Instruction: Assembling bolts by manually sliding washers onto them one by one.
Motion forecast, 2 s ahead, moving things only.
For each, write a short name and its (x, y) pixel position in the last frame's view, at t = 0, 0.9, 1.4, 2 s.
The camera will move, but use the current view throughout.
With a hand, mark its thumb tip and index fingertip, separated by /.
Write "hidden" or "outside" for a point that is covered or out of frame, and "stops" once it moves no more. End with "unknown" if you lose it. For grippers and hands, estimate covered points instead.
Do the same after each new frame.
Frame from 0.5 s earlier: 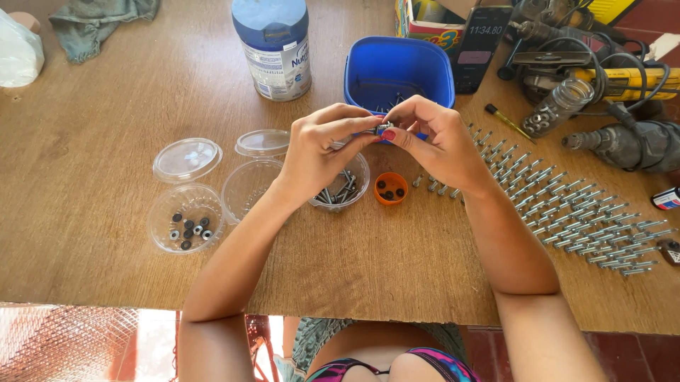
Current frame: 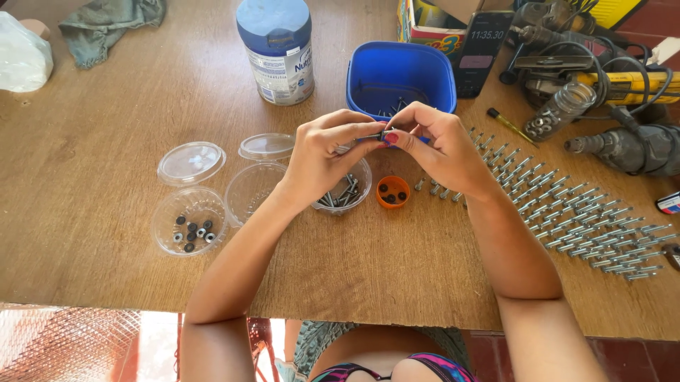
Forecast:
right hand: (392, 131)/(385, 132) (392, 131)/(386, 125) (394, 120)/(392, 146) (396, 121)/(385, 139)

